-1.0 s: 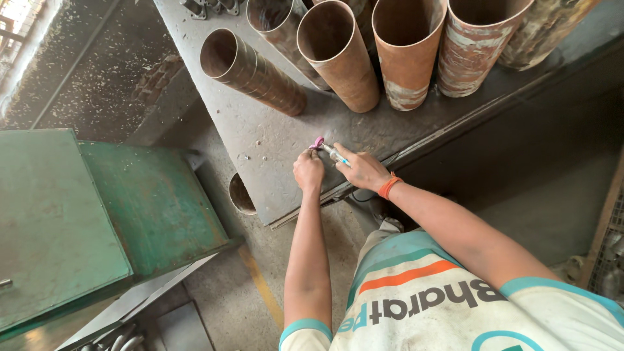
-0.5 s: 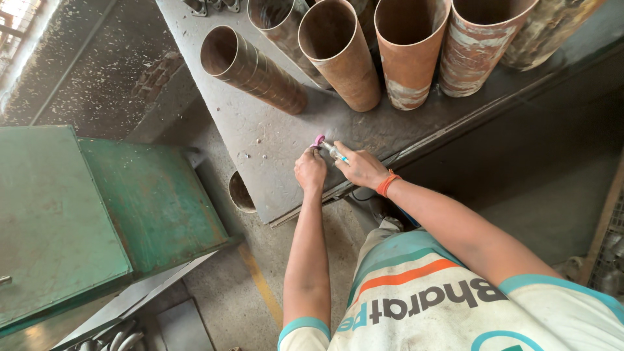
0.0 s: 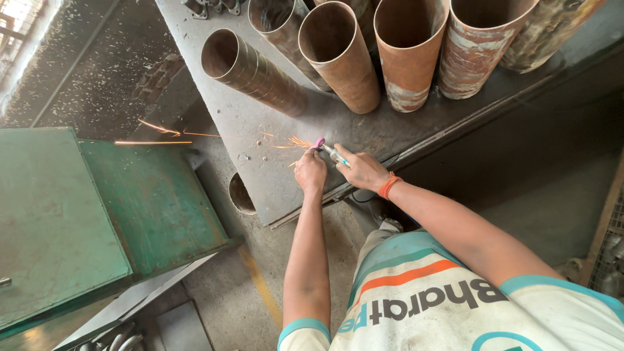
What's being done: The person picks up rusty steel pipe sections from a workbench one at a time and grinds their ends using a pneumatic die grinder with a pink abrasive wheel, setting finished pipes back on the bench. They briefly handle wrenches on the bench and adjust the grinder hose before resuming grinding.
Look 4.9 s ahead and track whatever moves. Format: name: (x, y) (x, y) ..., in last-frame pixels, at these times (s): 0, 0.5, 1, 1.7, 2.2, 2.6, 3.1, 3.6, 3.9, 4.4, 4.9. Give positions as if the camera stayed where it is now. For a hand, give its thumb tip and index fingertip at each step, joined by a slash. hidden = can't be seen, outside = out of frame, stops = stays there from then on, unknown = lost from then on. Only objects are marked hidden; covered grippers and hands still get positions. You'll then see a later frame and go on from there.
pneumatic die grinder with pink wheel: (336, 156) (336, 155) (336, 156) (336, 155) (336, 129) (344, 126) stops
small pale pink dressing stone: (314, 148) (314, 148) (313, 149) (314, 148) (315, 162) hidden hidden hidden hidden hidden hidden
left hand: (315, 148)/(314, 146) (316, 148)/(314, 149) (316, 149)/(314, 150) (316, 149)/(314, 149) (318, 167)/(321, 166) (392, 178)/(390, 177) (415, 176)/(416, 172) (394, 206)/(393, 202) (360, 223)/(357, 213) (281, 246)/(288, 199) (301, 215)/(318, 189)
right hand: (338, 165)/(337, 142) (338, 165)/(337, 142) (337, 165)/(336, 142) (336, 165)/(336, 141) (340, 146)/(341, 125) (397, 174)/(394, 165) (559, 192)/(557, 186) outside (470, 140)/(482, 111) (317, 221)/(297, 197) (323, 281)/(294, 251)

